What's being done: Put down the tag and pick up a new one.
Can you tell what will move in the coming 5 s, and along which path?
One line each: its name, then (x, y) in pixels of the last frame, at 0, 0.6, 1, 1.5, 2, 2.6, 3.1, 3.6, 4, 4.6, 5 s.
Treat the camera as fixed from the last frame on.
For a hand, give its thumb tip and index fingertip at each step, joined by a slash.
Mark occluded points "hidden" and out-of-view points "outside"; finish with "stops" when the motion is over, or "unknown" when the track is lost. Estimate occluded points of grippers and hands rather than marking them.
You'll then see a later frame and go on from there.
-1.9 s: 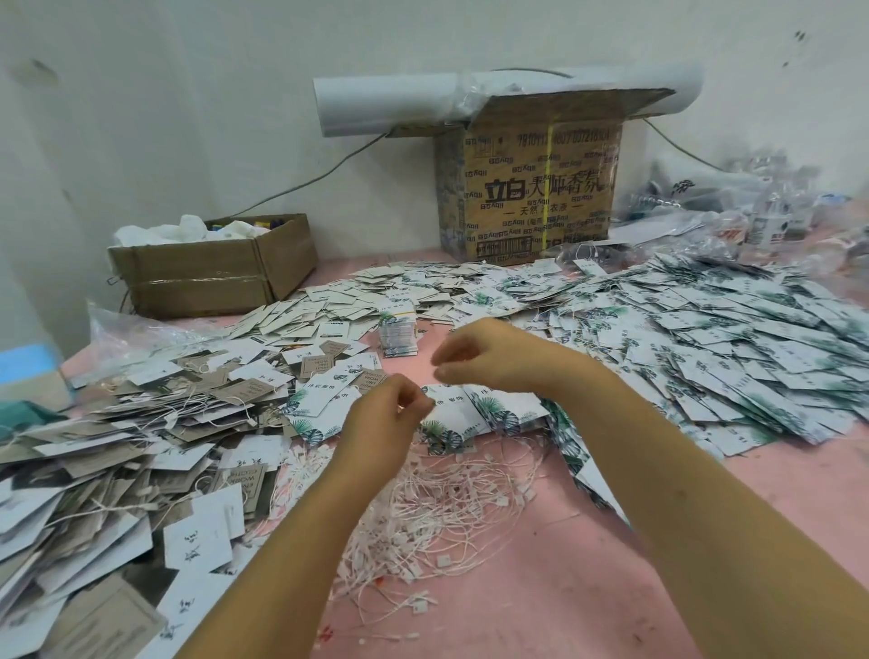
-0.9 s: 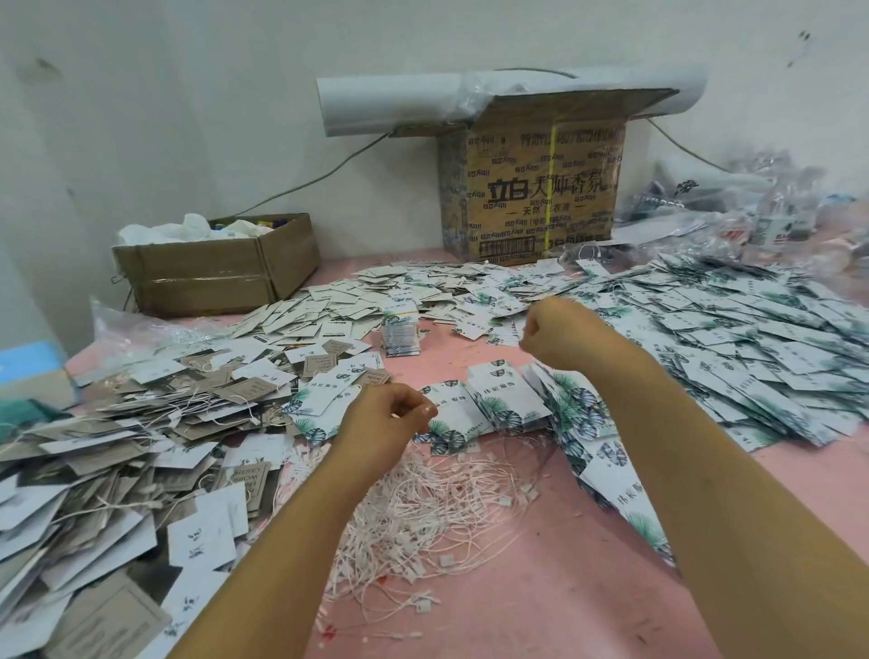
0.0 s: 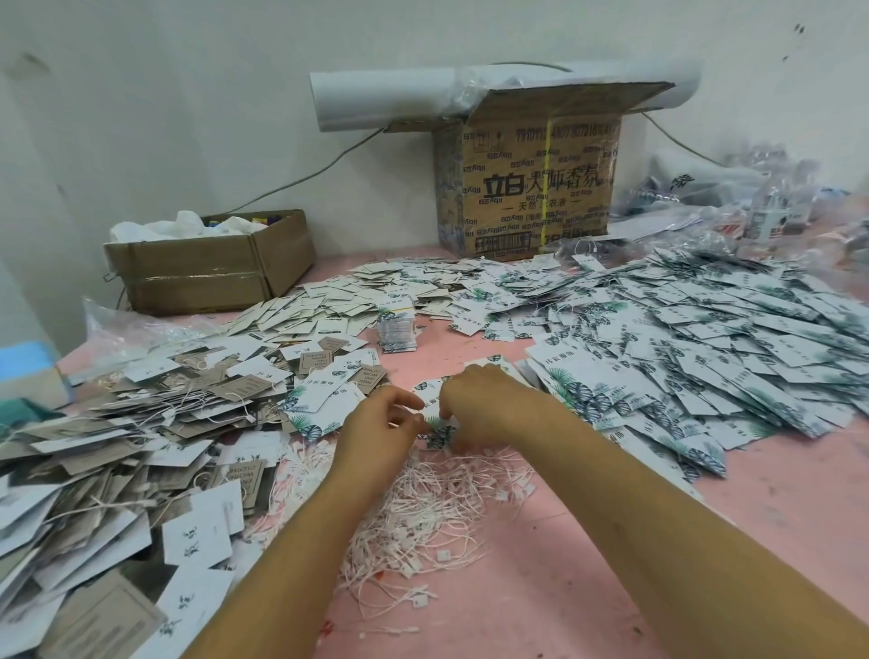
white tag with green leaf print: (432, 408) (427, 407) (407, 401) (415, 416) (397, 384) (430, 405) (439, 403) (442, 404) (438, 403) (440, 382) (428, 398)
white tag with green leaf print: (497, 367) (497, 367) (495, 375) (493, 387) (399, 379) (434, 403) (442, 400) hidden hidden hidden hidden
thin white tag string: hidden hidden hidden hidden hidden (439, 320) (430, 333) (422, 338) (417, 336) (415, 323) (389, 342)
left hand: (416, 413)/(426, 403) (407, 410)/(414, 394) (373, 381)/(393, 388) (408, 416)/(400, 382) (407, 409)/(376, 345) (416, 383)/(408, 344) (428, 384)/(411, 341) (428, 381)/(417, 331) (425, 380)/(415, 327) (388, 344)/(402, 321) (396, 350)/(396, 338)
right hand: (445, 440)/(441, 405) (449, 418)/(463, 420) (415, 399)/(407, 367) (521, 427)/(534, 394) (414, 381)/(427, 393) (433, 331)/(428, 323) (430, 329)/(430, 336) (429, 334)/(421, 336) (423, 341)/(415, 343) (420, 320)/(415, 320) (392, 338)/(389, 338)

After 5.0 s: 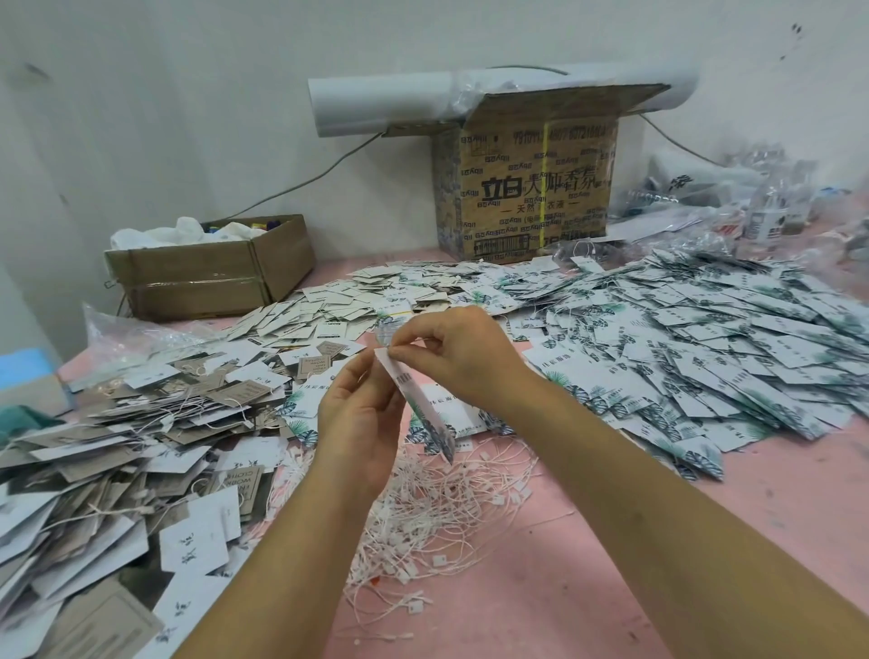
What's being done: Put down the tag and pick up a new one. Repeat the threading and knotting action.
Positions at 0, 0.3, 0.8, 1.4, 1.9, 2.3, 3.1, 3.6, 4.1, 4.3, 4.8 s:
white tag with green leaf print: (418, 405) (424, 401) (381, 406) (408, 409) (442, 431) (437, 441) (438, 450) (437, 439) (438, 445) (438, 421) (425, 372)
thin white tag string: (384, 348) (384, 350) (420, 341) (425, 331) (424, 341) (432, 343) (436, 359) (431, 357) (435, 356) (443, 342) hidden
left hand: (391, 356)/(392, 343) (392, 355)/(403, 352) (337, 359)/(335, 356) (397, 338)/(396, 323) (416, 322)/(421, 329) (426, 324)/(433, 337) (432, 335)/(441, 345) (429, 335)/(419, 334) (453, 362)/(453, 369) (431, 426)/(432, 416) (406, 364)/(397, 368)
right hand: (387, 343)/(384, 344) (389, 347)/(386, 346) (477, 314)/(478, 336) (448, 302)/(456, 304) (439, 300)/(412, 292) (431, 315)/(427, 308) (428, 326)/(426, 323) (421, 332)/(420, 332) (426, 318)/(429, 325) (442, 297)/(443, 302) (470, 383)/(424, 388)

